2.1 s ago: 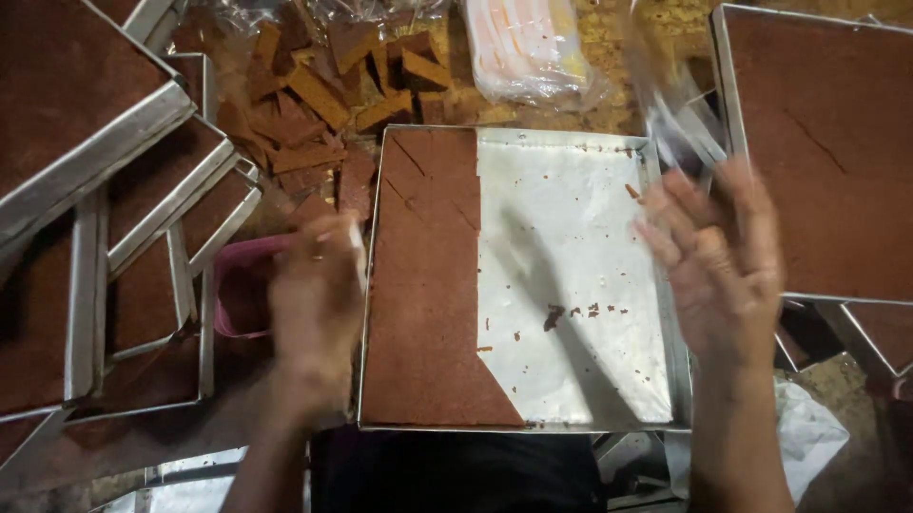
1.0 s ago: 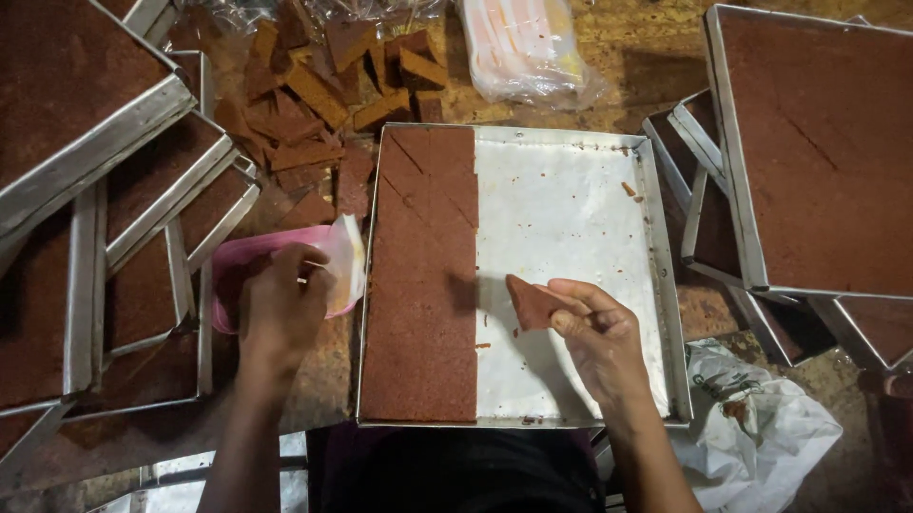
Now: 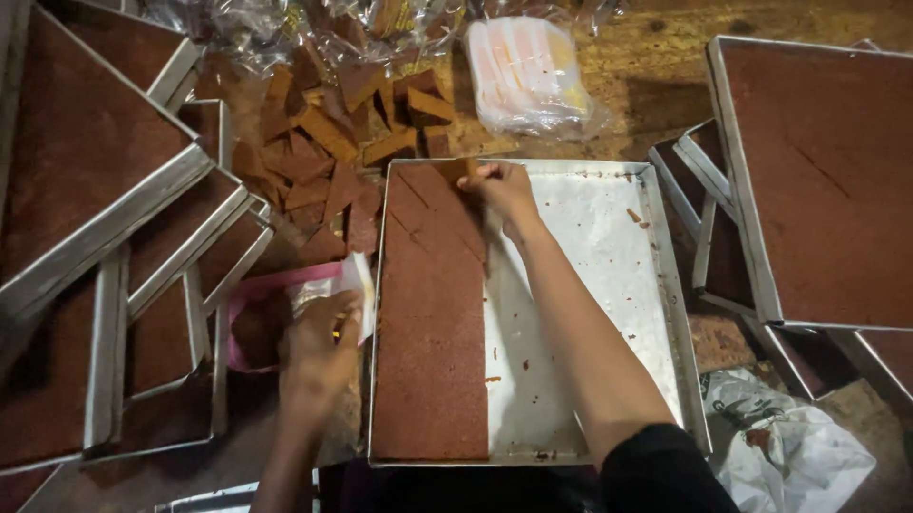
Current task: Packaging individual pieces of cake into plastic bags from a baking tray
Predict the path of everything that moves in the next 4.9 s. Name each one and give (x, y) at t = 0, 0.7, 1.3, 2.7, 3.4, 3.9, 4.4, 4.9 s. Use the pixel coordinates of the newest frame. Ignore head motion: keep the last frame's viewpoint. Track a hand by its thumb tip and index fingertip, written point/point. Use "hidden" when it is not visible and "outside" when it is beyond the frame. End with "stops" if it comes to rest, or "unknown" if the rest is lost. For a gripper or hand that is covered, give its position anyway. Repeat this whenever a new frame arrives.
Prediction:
triangular brown cake slice: (458, 174) (492, 297) (493, 290) hidden hidden hidden hidden hidden
clear printed plastic bag: (331, 296) (389, 256) (461, 263) hidden hidden hidden hidden hidden
triangular brown cake slice: (442, 192) (442, 192) (442, 192) (437, 185) (484, 283) hidden hidden hidden
clear printed plastic bag: hidden hidden hidden (343, 305) (418, 246) hidden hidden hidden
triangular brown cake slice: hidden (465, 224) (465, 224) (465, 224) (465, 224) (465, 224) (490, 263) (520, 316)
clear printed plastic bag: hidden hidden hidden hidden hidden hidden (336, 296) (368, 260)
left hand: (350, 319)/(357, 292) (443, 314)/(438, 247) (483, 345)/(515, 276) (333, 312)/(348, 290) (468, 329)/(478, 265) (349, 279)/(346, 256) (346, 297)/(351, 292) (396, 298)/(402, 279)
right hand: (461, 182)/(477, 181) (511, 325)/(515, 276) (514, 328)/(510, 307) (437, 213)/(445, 177) (473, 289)/(495, 268) (500, 199)/(493, 167) (490, 274)/(491, 238) (547, 342)/(533, 297)

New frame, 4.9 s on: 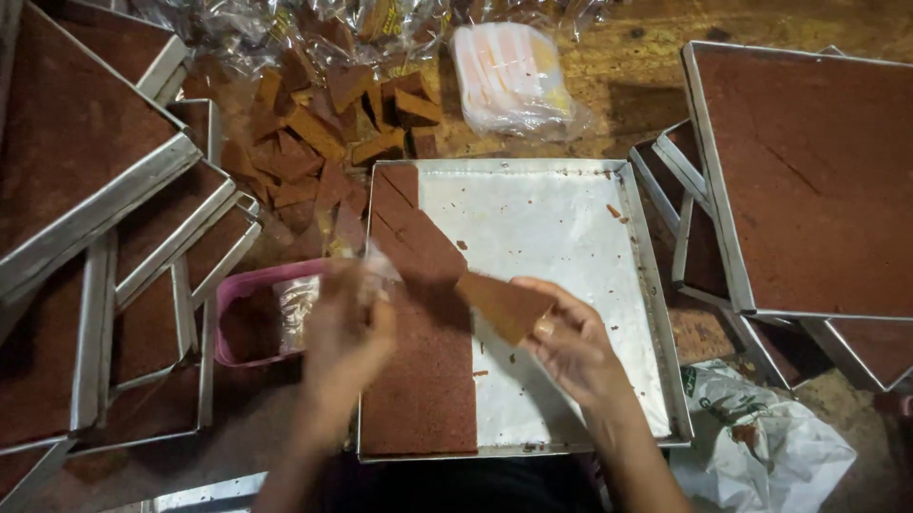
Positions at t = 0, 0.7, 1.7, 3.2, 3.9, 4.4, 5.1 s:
triangular brown cake slice: (505, 305) (456, 259) hidden hidden hidden hidden hidden
clear printed plastic bag: (357, 254) (454, 268) hidden hidden hidden hidden hidden
triangular brown cake slice: (402, 180) (402, 180) (431, 178) hidden hidden hidden hidden
triangular brown cake slice: hidden hidden hidden (429, 230) (475, 298) (489, 310) hidden
clear printed plastic bag: hidden hidden hidden (331, 296) (390, 278) (485, 306) hidden
left hand: (385, 290)/(390, 272) (476, 356)/(494, 297) (322, 311)/(342, 289) (347, 297)/(337, 296) (450, 333)/(438, 257) (454, 332)/(483, 280) (331, 295)/(339, 292)
right hand: (532, 332)/(519, 288) (475, 289)/(487, 269) (425, 189)/(445, 180) (419, 249)/(432, 242) (466, 315)/(486, 297) (509, 309)/(481, 307) (478, 284)/(468, 236)

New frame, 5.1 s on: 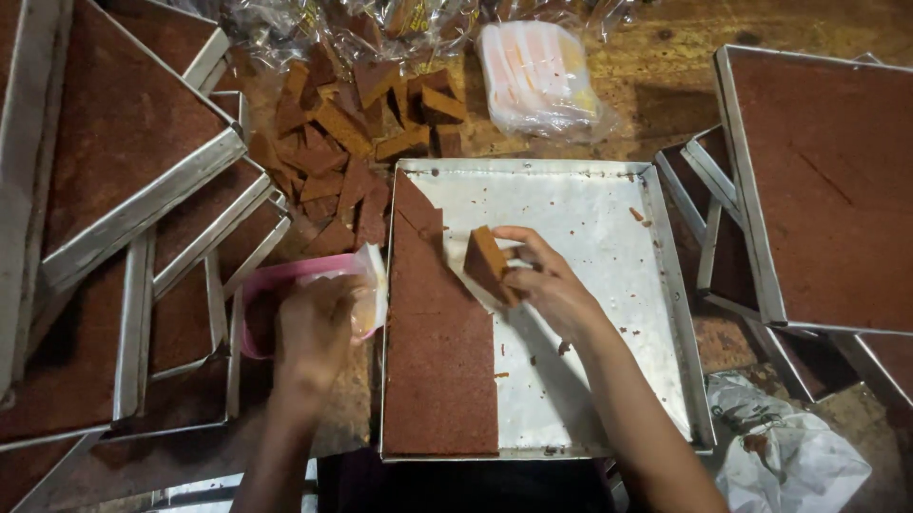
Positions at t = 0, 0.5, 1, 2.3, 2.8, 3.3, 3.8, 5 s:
triangular brown cake slice: (488, 264) (464, 320) (611, 142) hidden hidden hidden hidden hidden
clear printed plastic bag: (357, 299) (391, 260) (609, 134) hidden hidden hidden hidden hidden
triangular brown cake slice: (411, 197) (411, 197) (411, 197) (498, 303) hidden hidden hidden hidden
triangular brown cake slice: hidden hidden hidden (425, 227) (425, 227) (422, 229) (513, 297) hidden
clear printed plastic bag: hidden hidden hidden hidden hidden (363, 295) (407, 265) hidden
left hand: (355, 293)/(363, 291) (463, 336)/(434, 257) (424, 298)/(421, 294) (475, 334)/(489, 254) (412, 297)/(412, 265) (374, 288)/(364, 287) (410, 304)/(434, 253) (371, 295)/(367, 290)
right hand: (504, 288)/(494, 240) (479, 340)/(464, 306) (628, 167)/(598, 159) (509, 311)/(497, 288) (544, 250)/(521, 235) (415, 255)/(440, 224) (547, 299)/(526, 276) (385, 244)/(406, 232)

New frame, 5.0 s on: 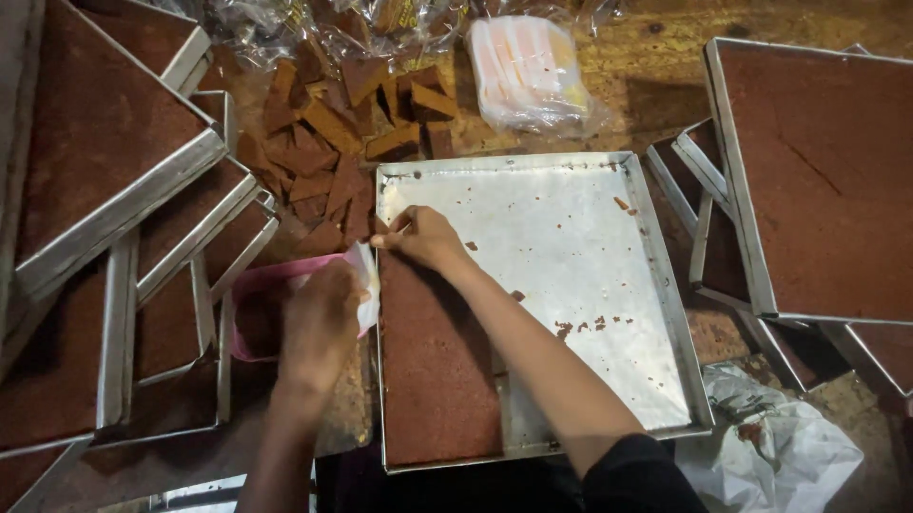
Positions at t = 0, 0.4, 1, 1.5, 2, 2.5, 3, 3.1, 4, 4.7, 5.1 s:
triangular brown cake slice: (391, 237) (390, 230) (484, 298) (483, 325) hidden hidden hidden hidden hidden hidden hidden
clear printed plastic bag: (342, 285) (344, 284) (385, 264) (426, 289) hidden hidden hidden hidden hidden hidden hidden
triangular brown cake slice: hidden hidden hidden hidden (452, 294) (453, 276) (498, 284) (498, 278) hidden hidden hidden
clear printed plastic bag: hidden hidden hidden hidden hidden (336, 281) (406, 276) (435, 259) hidden hidden hidden
triangular brown cake slice: hidden hidden hidden hidden (414, 280) (414, 280) (410, 282) (409, 282) (402, 285) (452, 302) (484, 295)
clear printed plastic bag: hidden hidden hidden hidden hidden hidden hidden hidden (344, 279) (374, 267) (412, 260)
left hand: (360, 291)/(357, 286) (353, 288)/(361, 274) (459, 313)/(437, 251) (501, 360)/(521, 279) (363, 286)/(363, 284) (336, 298)/(350, 288) (458, 321)/(464, 251) (465, 317)/(483, 250) (364, 287)/(357, 290) (429, 329)/(429, 253) (449, 327)/(461, 268)
right hand: (375, 238)/(396, 226) (368, 236)/(395, 226) (487, 308)/(492, 296) (514, 353)/(515, 364) (491, 232)/(487, 226) (440, 301)/(458, 277) (482, 309)/(501, 282) (491, 290)/(505, 285) (404, 317)/(419, 281) (469, 313)/(461, 291) (474, 308)/(496, 288)

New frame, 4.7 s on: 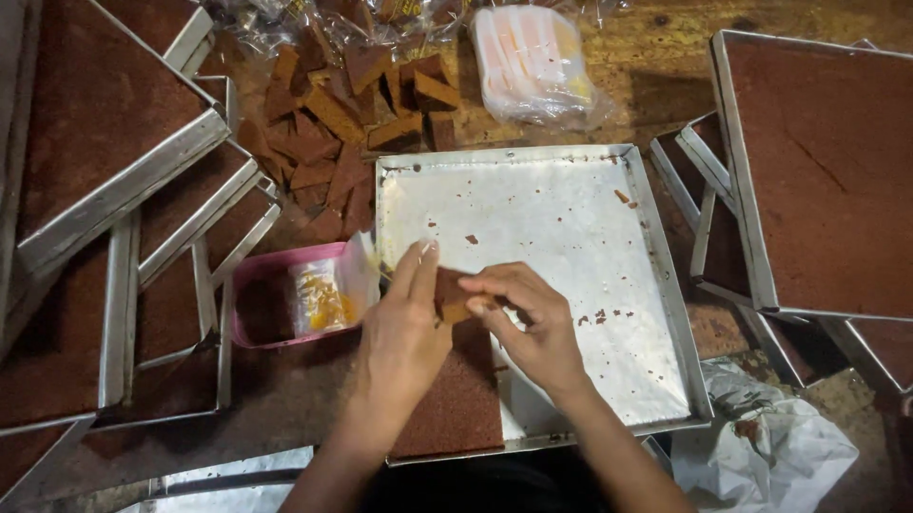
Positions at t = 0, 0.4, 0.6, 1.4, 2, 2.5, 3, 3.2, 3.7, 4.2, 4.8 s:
triangular brown cake slice: (456, 294) (488, 288) (456, 246) hidden hidden hidden hidden hidden hidden hidden hidden
clear printed plastic bag: (378, 259) (416, 252) (448, 246) hidden hidden hidden hidden hidden hidden hidden hidden
triangular brown cake slice: hidden hidden hidden (481, 325) (480, 315) (524, 282) hidden hidden hidden hidden hidden
clear printed plastic bag: hidden hidden hidden (347, 270) (370, 242) (511, 286) hidden hidden hidden hidden hidden
triangular brown cake slice: (398, 294) (398, 294) (398, 294) (398, 294) (398, 294) (398, 294) (389, 280) (412, 274) (503, 283) (488, 289) (451, 265)
clear printed plastic bag: hidden hidden hidden hidden hidden hidden (348, 268) (346, 278) (421, 256) (414, 249) (453, 265)
left hand: (432, 322)/(433, 246) (452, 320)/(466, 262) (472, 312)/(493, 255) (369, 285)/(363, 282) (411, 316)/(425, 254) (487, 339)/(509, 285) (361, 273)/(362, 275) (346, 278)/(360, 275) (465, 320)/(469, 247) (443, 303)/(467, 259) (495, 347)/(533, 289)
right hand: (473, 306)/(465, 284) (477, 301)/(500, 282) (474, 313)/(479, 299) (471, 350)/(472, 313) (514, 332)/(498, 303) (530, 261)/(524, 243) (375, 306)/(396, 281) (390, 301)/(411, 292) (493, 306)/(514, 283) (506, 295)/(504, 281) (502, 332)/(488, 302)

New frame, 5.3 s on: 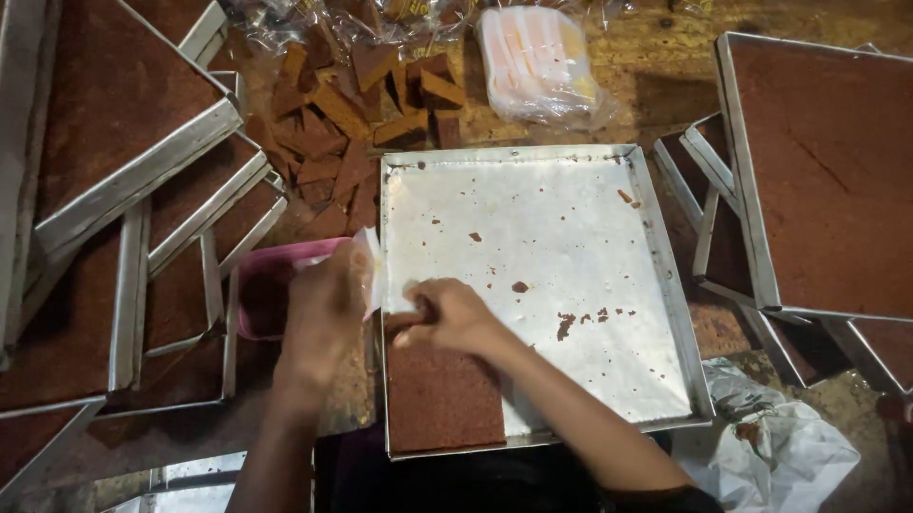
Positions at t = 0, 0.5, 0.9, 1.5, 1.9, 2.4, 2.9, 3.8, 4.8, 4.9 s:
triangular brown cake slice: (409, 319) (481, 285) (476, 255) hidden hidden hidden hidden hidden hidden hidden
clear printed plastic bag: (347, 268) (386, 265) (431, 261) hidden hidden hidden hidden hidden hidden hidden
triangular brown cake slice: hidden (452, 351) (454, 348) (456, 344) (483, 290) (472, 267) (532, 313) hidden hidden hidden
clear printed plastic bag: hidden hidden hidden hidden (351, 277) (439, 256) (517, 303) hidden hidden hidden
triangular brown cake slice: hidden (480, 391) (480, 391) (480, 391) (480, 391) (480, 391) (480, 391) (537, 317) (489, 266) (491, 257)
clear printed plastic bag: hidden hidden hidden hidden hidden hidden hidden (354, 257) (455, 261) (494, 268)
left hand: (364, 284)/(371, 267) (380, 288)/(391, 258) (476, 332)/(502, 271) (363, 286)/(370, 259) (356, 277)/(367, 271) (466, 324)/(482, 250) (472, 305)/(488, 271) (373, 267)/(385, 261) (482, 317)/(497, 275) (504, 341)/(529, 304)
right hand: (412, 337)/(410, 306) (511, 280)/(493, 264) (496, 285)/(512, 259) (421, 320)/(459, 318) (496, 287)/(496, 281) (499, 302)/(500, 294) (549, 319)/(540, 314) (550, 302)/(544, 302) (497, 305)/(512, 268) (501, 291)/(523, 247)

